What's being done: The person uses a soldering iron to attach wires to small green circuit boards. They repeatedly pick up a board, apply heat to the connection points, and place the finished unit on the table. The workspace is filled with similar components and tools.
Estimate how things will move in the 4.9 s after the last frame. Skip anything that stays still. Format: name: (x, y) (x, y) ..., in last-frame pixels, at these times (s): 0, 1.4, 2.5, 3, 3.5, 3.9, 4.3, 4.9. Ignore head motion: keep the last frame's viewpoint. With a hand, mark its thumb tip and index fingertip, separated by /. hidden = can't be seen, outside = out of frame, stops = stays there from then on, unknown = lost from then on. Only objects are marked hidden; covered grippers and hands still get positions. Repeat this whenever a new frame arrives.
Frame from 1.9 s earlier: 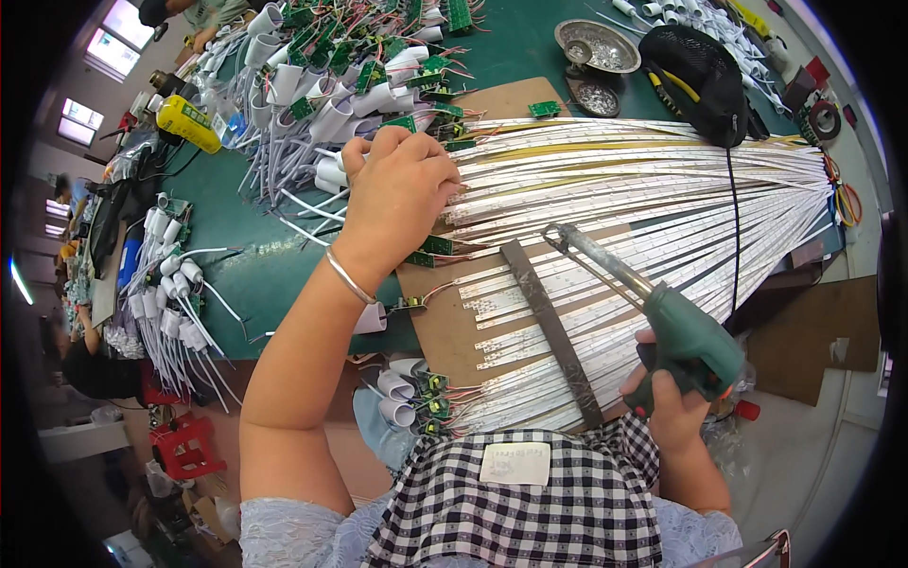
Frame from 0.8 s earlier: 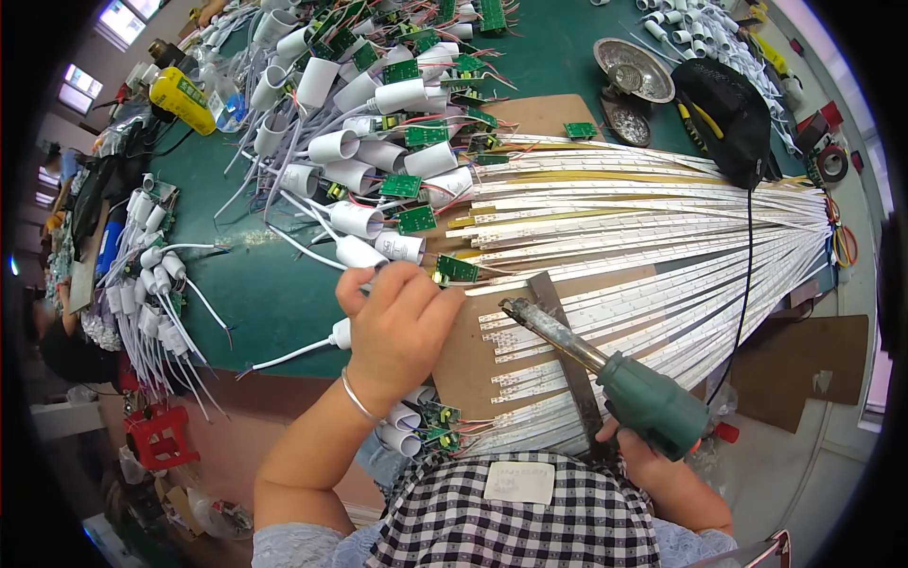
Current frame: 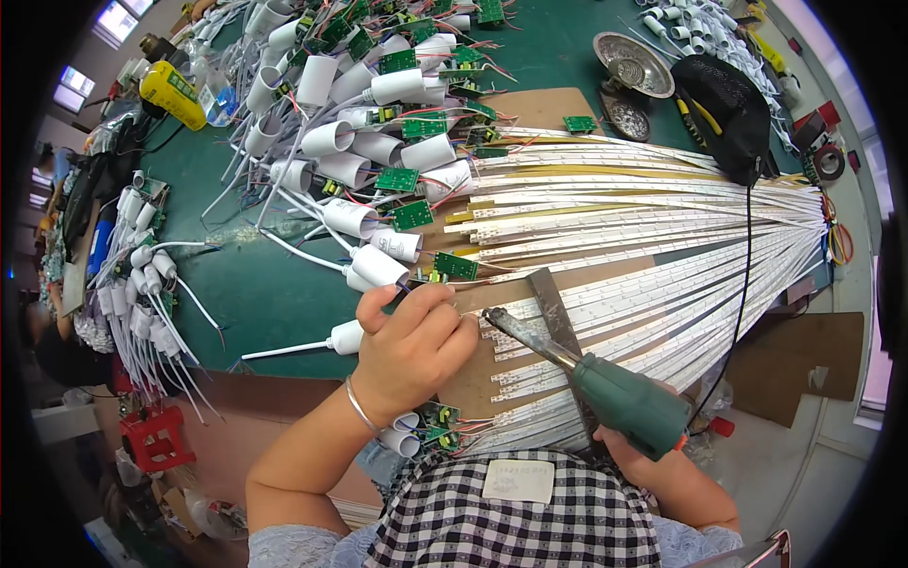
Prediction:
green soldering gun: (617, 395) (630, 400) (626, 398) (610, 398) (635, 393) (642, 390) stops
left hand: (458, 332)/(464, 332) (455, 331)/(465, 329) (457, 333)/(464, 327) (462, 329)/(462, 332) (461, 329)/(461, 332) (461, 330)/(460, 334) (458, 331)/(463, 329) (415, 301)/(415, 293)
right hand: (594, 436)/(591, 411) (605, 436)/(603, 411) (604, 439)/(605, 407) (596, 436)/(588, 411) (607, 433)/(604, 408) (615, 431)/(611, 412) (617, 427)/(616, 406) (617, 429)/(617, 404)

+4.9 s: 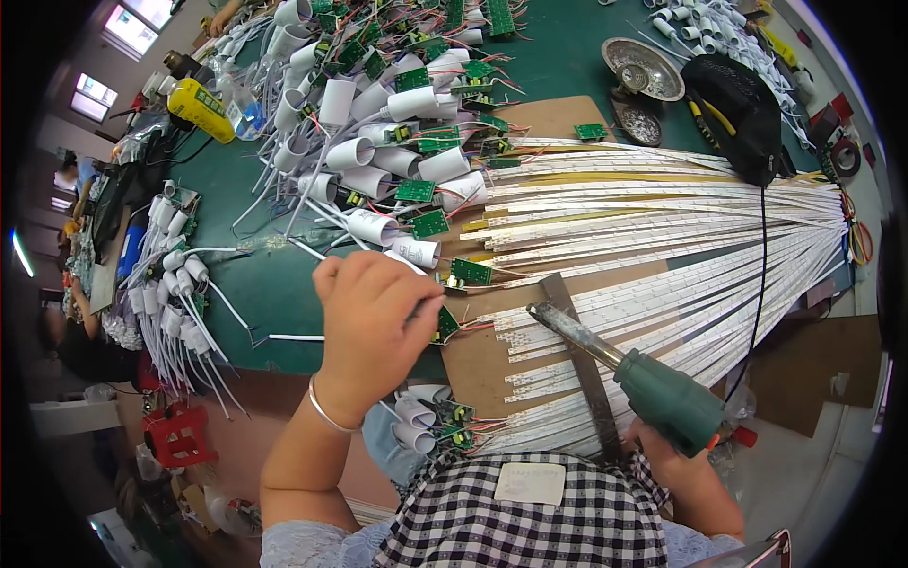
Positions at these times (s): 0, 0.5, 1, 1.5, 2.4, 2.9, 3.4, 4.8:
green soldering gun: (657, 390) (658, 388) (663, 382) (667, 381) (655, 383) (638, 388) (626, 393) (663, 377)
left hand: (433, 304)/(432, 297) (452, 338)/(452, 316) (445, 327)/(463, 313) (473, 341)/(468, 328) (477, 323)/(481, 320) (480, 321)/(481, 323) (481, 322)/(482, 324) (484, 312)/(482, 317)
right hand: (629, 434)/(629, 407) (630, 433)/(630, 405) (641, 424)/(643, 388) (643, 421)/(645, 382) (625, 429)/(629, 398) (612, 434)/(612, 406) (610, 428)/(611, 408) (642, 422)/(650, 381)

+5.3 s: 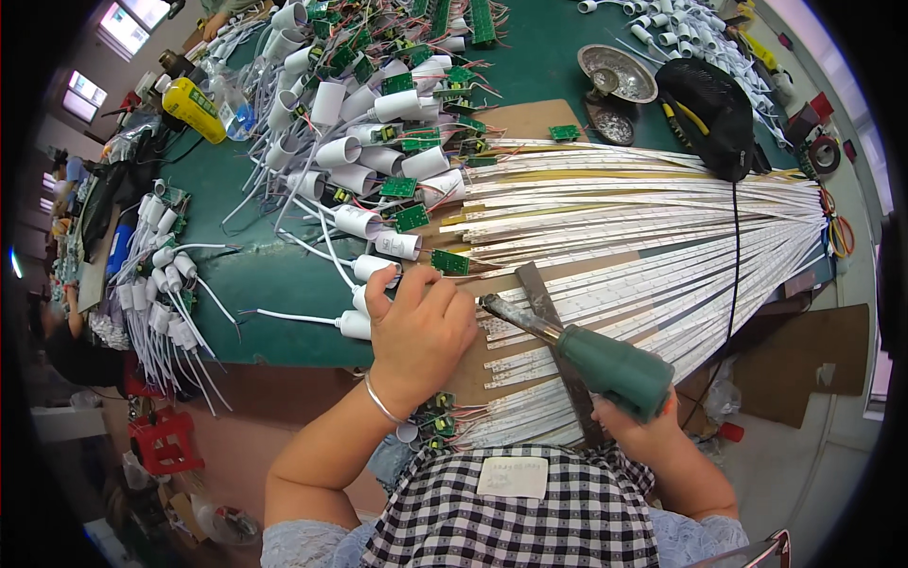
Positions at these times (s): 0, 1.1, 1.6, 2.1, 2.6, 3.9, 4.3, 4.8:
green soldering gun: (604, 364) (638, 353) (647, 349) (693, 313) (784, 336) (747, 308) (741, 313) (736, 321)
circuit board with white cap and cable: (355, 325) (355, 325) (355, 325) (355, 325) (355, 325) (350, 281) (305, 242) (255, 196)
left hand: (461, 307)/(460, 307) (463, 307)/(460, 308) (462, 307)/(460, 309) (633, 440)/(655, 419) (761, 395)/(778, 365) (356, 289)/(353, 274) (433, 221)/(425, 194) (179, 151)/(187, 146)
right hand: (588, 412)/(595, 378) (617, 402)/(620, 352) (622, 398)/(628, 346) (660, 356)/(669, 318) (742, 312)/(724, 271) (729, 340)/(732, 298) (719, 350)/(716, 309) (713, 354)/(710, 316)

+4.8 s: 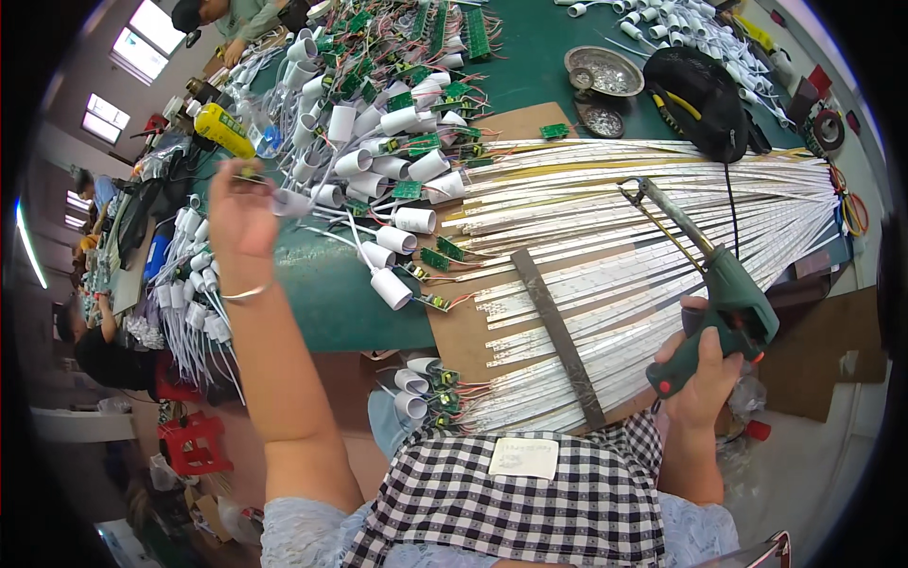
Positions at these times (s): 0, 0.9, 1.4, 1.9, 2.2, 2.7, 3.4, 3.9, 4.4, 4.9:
green soldering gun: (732, 295) (717, 293) (673, 388) (638, 391) (631, 379) (632, 376) (624, 385) (613, 379) (608, 381) (600, 384)
circuit board with white cap and cable: (392, 290) (362, 306) (384, 304) (381, 304) (376, 304) (375, 299) (378, 302) stops
circuit board with white cap and cable: (288, 203) (385, 260) stops
left hand: (220, 165)/(227, 161) (446, 316)/(445, 308) (464, 326)/(472, 323) (466, 322)/(468, 317) (467, 316)/(465, 309) (462, 322)/(462, 314) (460, 323)/(467, 315) stops
right hand: (709, 329)/(707, 293) (698, 325)/(698, 294) (643, 425)/(635, 389) (610, 421)/(602, 403) (603, 414)/(597, 398) (615, 412)/(600, 370) (597, 420)/(594, 388) (588, 413)/(582, 392) (584, 421)/(581, 395) (583, 420)/(579, 393)

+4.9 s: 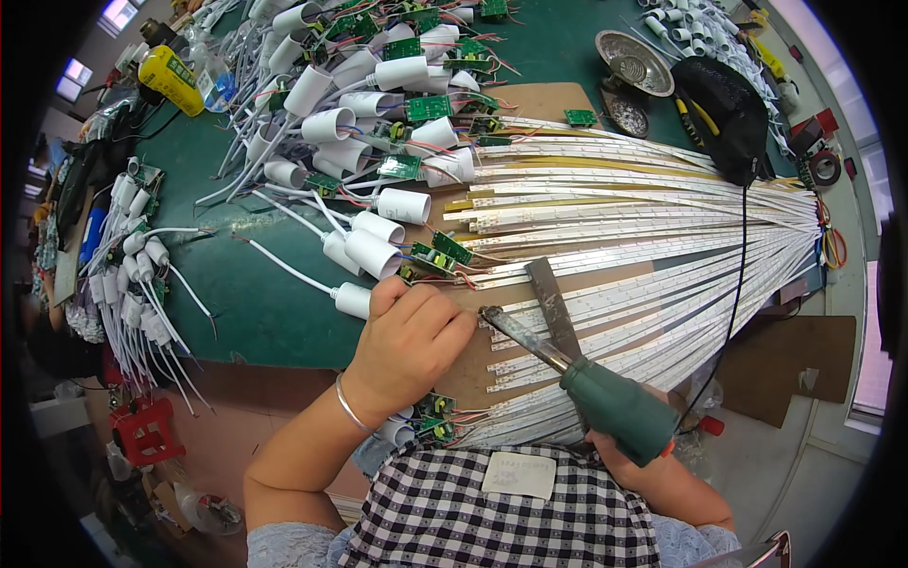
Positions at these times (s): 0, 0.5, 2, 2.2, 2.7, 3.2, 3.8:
green soldering gun: (606, 399) (635, 397) (622, 396) (622, 396) stops
circuit board with white cap and cable: (355, 300) (353, 302) (345, 307) (341, 306) (350, 322) stops
right hand: (587, 435)/(585, 408) (609, 431)/(607, 400) (606, 428)/(602, 409) (606, 428)/(601, 409) (594, 436)/(595, 410) stops

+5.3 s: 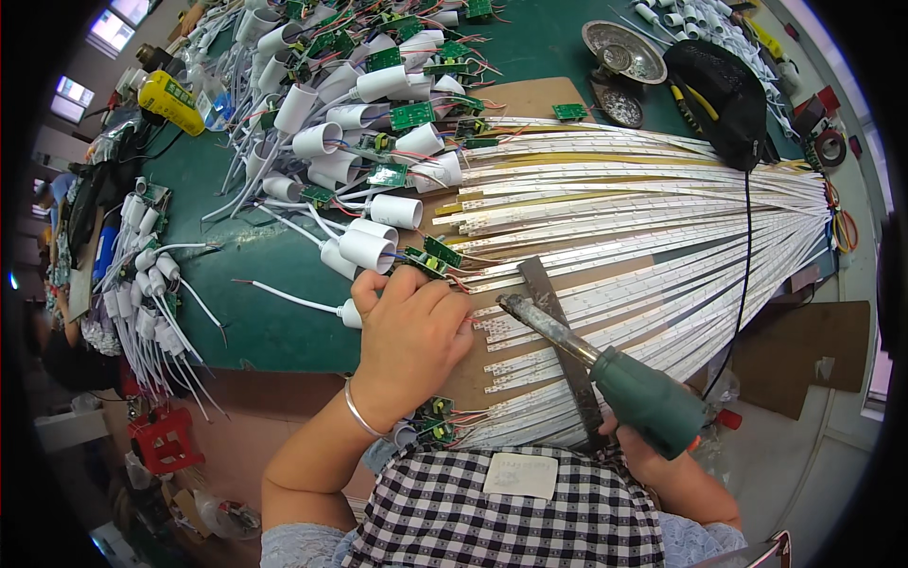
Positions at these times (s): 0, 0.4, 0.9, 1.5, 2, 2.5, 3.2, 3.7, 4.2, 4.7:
green soldering gun: (637, 390) (624, 394) (623, 393) (636, 394) (632, 393) (632, 394) (630, 393) (625, 405) (612, 403) (645, 398)
left hand: (461, 319)/(464, 314) (459, 320)/(463, 315) (459, 317)/(461, 317) (460, 323)/(467, 317) (460, 324)/(472, 314) (456, 337)/(467, 326) stops
right hand: (607, 429)/(604, 403) (600, 436)/(598, 411) (598, 433)/(597, 410) (615, 428)/(612, 394) (611, 424)/(608, 390) (606, 432)/(602, 410) (604, 431)/(601, 409) (603, 433)/(599, 402) (596, 431)/(585, 409) (614, 433)/(607, 409)

